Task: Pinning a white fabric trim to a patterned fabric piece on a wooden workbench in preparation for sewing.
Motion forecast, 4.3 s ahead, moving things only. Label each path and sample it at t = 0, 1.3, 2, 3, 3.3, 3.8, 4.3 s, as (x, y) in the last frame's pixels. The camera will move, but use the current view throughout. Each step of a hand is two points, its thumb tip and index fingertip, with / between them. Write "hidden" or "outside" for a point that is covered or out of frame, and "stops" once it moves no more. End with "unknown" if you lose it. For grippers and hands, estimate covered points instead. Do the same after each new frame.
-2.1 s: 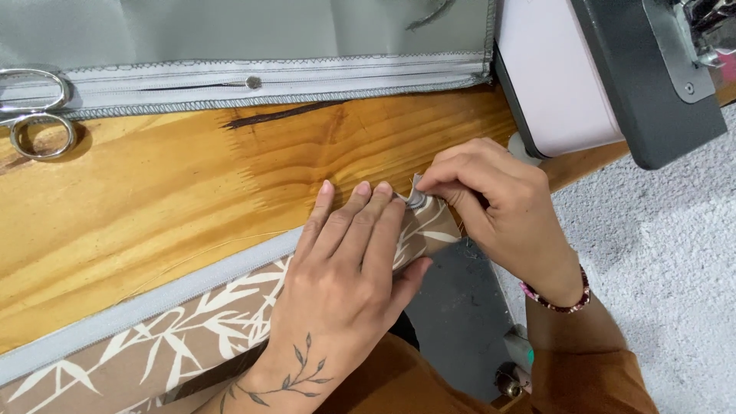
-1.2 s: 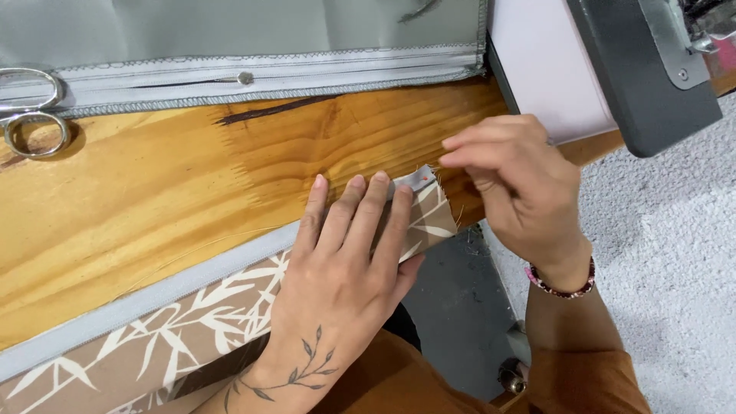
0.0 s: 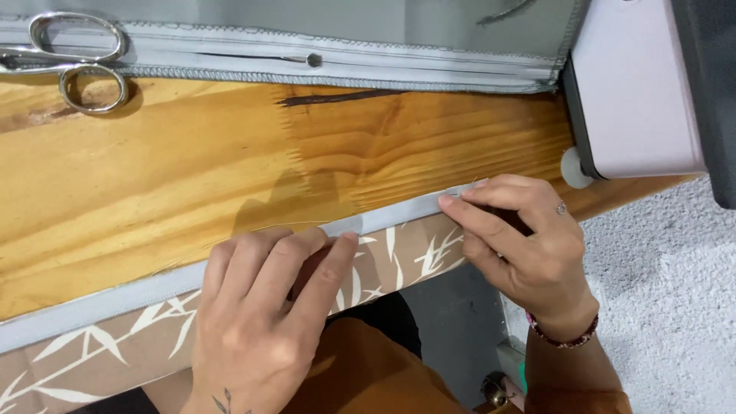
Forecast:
long white fabric trim: (173, 283) (137, 294) (74, 324) stops
orange-headed sewing pin: hidden hidden hidden outside outside (345, 235) (348, 234)
left hand: (325, 252)/(345, 236) (317, 258)/(320, 231) (320, 311)/(297, 269) (305, 308)/(282, 279) (332, 310)/(293, 248) (330, 306)/(298, 243) (331, 307)/(298, 245)
right hand: (467, 215)/(446, 201) (464, 208)/(448, 199) outside outside (249, 240)/(256, 237) (356, 240)/(361, 245) (359, 243)/(364, 243)

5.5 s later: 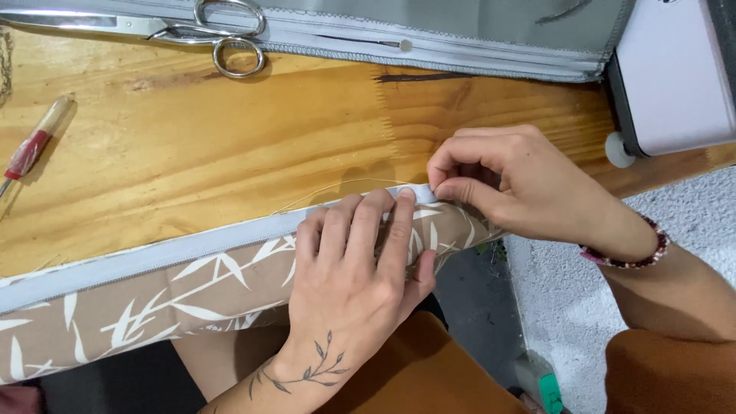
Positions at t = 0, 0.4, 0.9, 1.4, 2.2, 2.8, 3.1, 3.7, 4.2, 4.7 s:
brown leaf-patterned fabric: (247, 282) (243, 283) (285, 277) stops
long white fabric trim: (241, 235) (238, 234) (230, 239) (240, 237) (222, 240) (211, 240) stops
dark-headed sewing pin: hidden hidden hidden outside outside hidden hidden hidden (251, 167) (269, 227)
left hand: (428, 243)/(406, 193) (418, 235)/(399, 199) (283, 236)/(290, 221) (231, 254)/(247, 230) (219, 266)/(242, 231) (232, 277)/(212, 241) (235, 278)/(214, 244) (247, 272)/(237, 236) (252, 264)/(244, 227) (254, 265)/(244, 227)
right hand: (432, 188)/(442, 196) (425, 199)/(445, 176) (424, 230)/(406, 200) (379, 213)/(355, 202) (374, 197)/(324, 210) outside (40, 108)/(6, 133) (119, 134)/(120, 134) (276, 162)/(278, 168) (305, 229)/(309, 234)

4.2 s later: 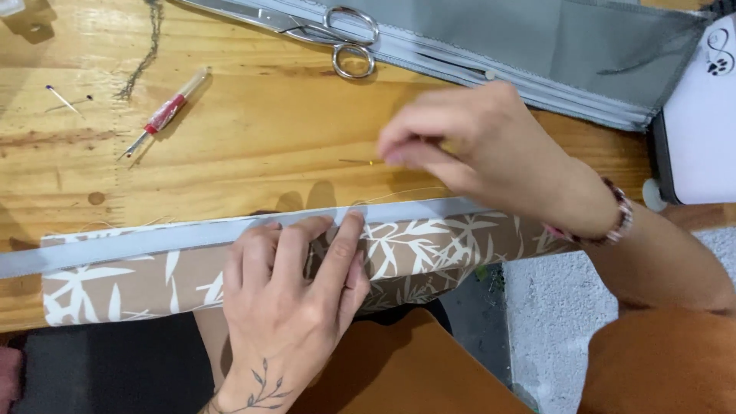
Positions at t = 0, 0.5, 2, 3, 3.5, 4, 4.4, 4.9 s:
brown leaf-patterned fabric: (379, 262) (379, 262) (376, 268) (330, 281) stops
long white fabric trim: (311, 220) (311, 220) (322, 223) (206, 239) stops
dark-headed sewing pin: (378, 158) (384, 212) (362, 221) (355, 232) stops
yellow-headed sewing pin: (359, 161) (359, 161) (359, 161) (362, 165) (241, 254) (222, 239) (240, 238) (229, 242)
left hand: (354, 244)/(356, 209) (357, 244)/(355, 210) (346, 252)/(329, 231) (293, 270)/(279, 252) (217, 269)/(206, 254) (216, 267)/(201, 249) (196, 267)/(190, 253) (201, 268)/(194, 249)
right hand: (388, 158)/(388, 162) (399, 220)/(403, 225) (376, 228)/(380, 207) (370, 158)/(388, 165) (279, 247)/(276, 243) (255, 246)/(259, 244) (287, 243)/(285, 249) (260, 247)/(267, 247)

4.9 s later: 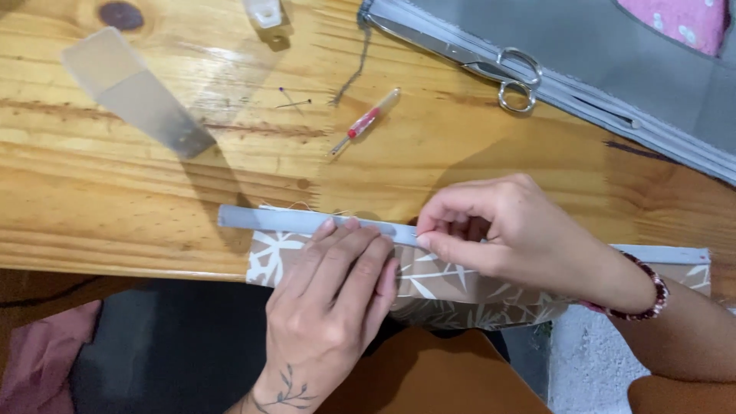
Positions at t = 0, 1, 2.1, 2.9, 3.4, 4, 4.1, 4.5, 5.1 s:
brown leaf-patterned fabric: (454, 290) (457, 293) (384, 320) (384, 320) (384, 320) (384, 320) (384, 320) (378, 355) (398, 362)
long white fabric trim: (408, 235) (452, 247) (280, 226) (280, 226) (280, 226) (280, 226) (280, 226) (453, 278) (463, 281)
yellow-headed sewing pin: (414, 238) (413, 240) (380, 296) stops
black-headed sewing pin: (294, 103) (294, 103) (320, 109) (329, 201) (292, 233) (293, 228) (289, 228) (276, 249) (274, 269)
left hand: (394, 257)/(389, 239) (391, 264)/(391, 234) (415, 296)/(384, 247) (325, 276)/(299, 243) (296, 274)/(275, 243) (294, 272)/(274, 241) (295, 272)/(271, 240) (255, 239)/(273, 194) (263, 243)/(268, 249)
right hand: (420, 247)/(423, 248) (420, 234)/(430, 212) (338, 96)/(345, 106) (347, 205)/(342, 200) (311, 240)/(313, 239) (306, 230)/(314, 235) (302, 228)/(310, 232) (301, 241)/(305, 245) (297, 256)/(304, 261)

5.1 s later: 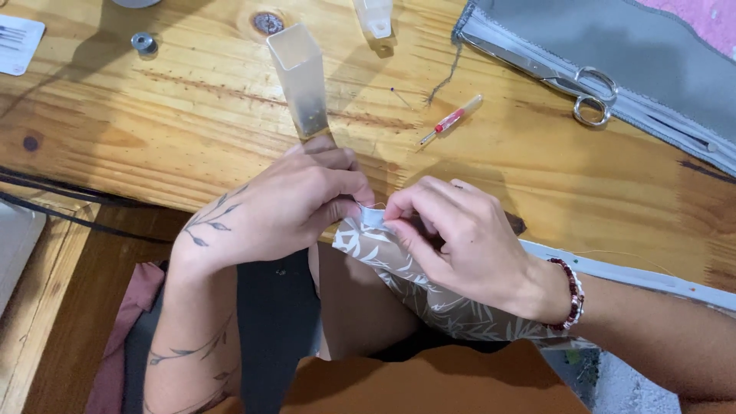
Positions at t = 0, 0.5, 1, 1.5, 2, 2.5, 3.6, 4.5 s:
brown leaf-patterned fabric: (477, 313) (479, 315) (488, 317) (525, 324) (521, 343) (526, 333) (542, 317) (542, 317)
long white fabric trim: (541, 252) (543, 252) (550, 253) (547, 266) (534, 259) (519, 247) (545, 244) (545, 244)
black-headed sewing pin: (382, 220) (380, 219) (344, 217) stops
blue-headed sewing pin: (400, 97) (400, 97) (400, 97) (400, 97) (387, 100) (290, 23) outside outside
left hand: (359, 208)/(361, 215) (375, 212)/(372, 222) (369, 211)/(370, 220) (353, 232)/(363, 221) (323, 228)/(310, 213) (287, 214)/(301, 187) (187, 7)/outside (187, 8)/outside
right hand: (389, 220)/(395, 225) (381, 230)/(389, 224) (394, 226)/(407, 218) (434, 143)/(435, 128) (404, 91)/(404, 101) (284, 20)/(289, 13) outside/(323, 6) outside

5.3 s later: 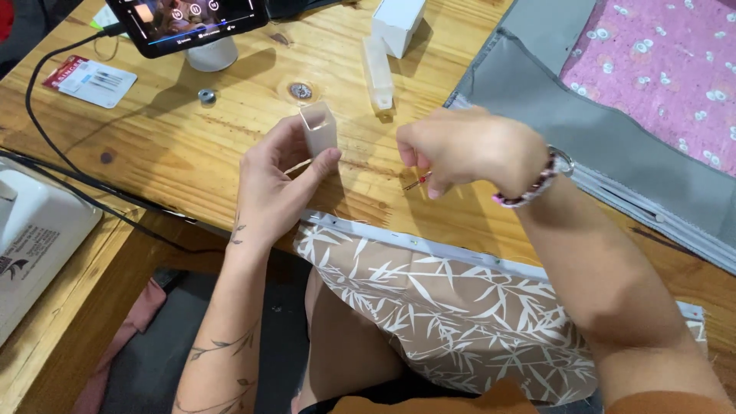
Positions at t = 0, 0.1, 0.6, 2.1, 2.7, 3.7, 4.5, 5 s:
translucent plastic pin container: (321, 136) (321, 134) (368, 160) (389, 178) (354, 158) (380, 166) (390, 126) (411, 112)
translucent container lid with hang tab: (377, 72) (377, 72) (377, 72) (367, 91) (412, 109) (400, 125) (389, 100) (413, 88)
left hand: (339, 153)/(322, 110) (340, 152)/(324, 112) (381, 180)/(378, 148) (397, 197)/(381, 162) (365, 176)/(354, 130) (386, 191)/(357, 130) (400, 136)/(386, 104) (376, 240)/(350, 173)
right hand: (439, 192)/(415, 165) (436, 190)/(414, 167) (370, 80)/(374, 100) (371, 127)/(390, 123) (446, 135)/(414, 110) (401, 147)/(374, 103) (406, 155)/(399, 76) (442, 159)/(439, 82)

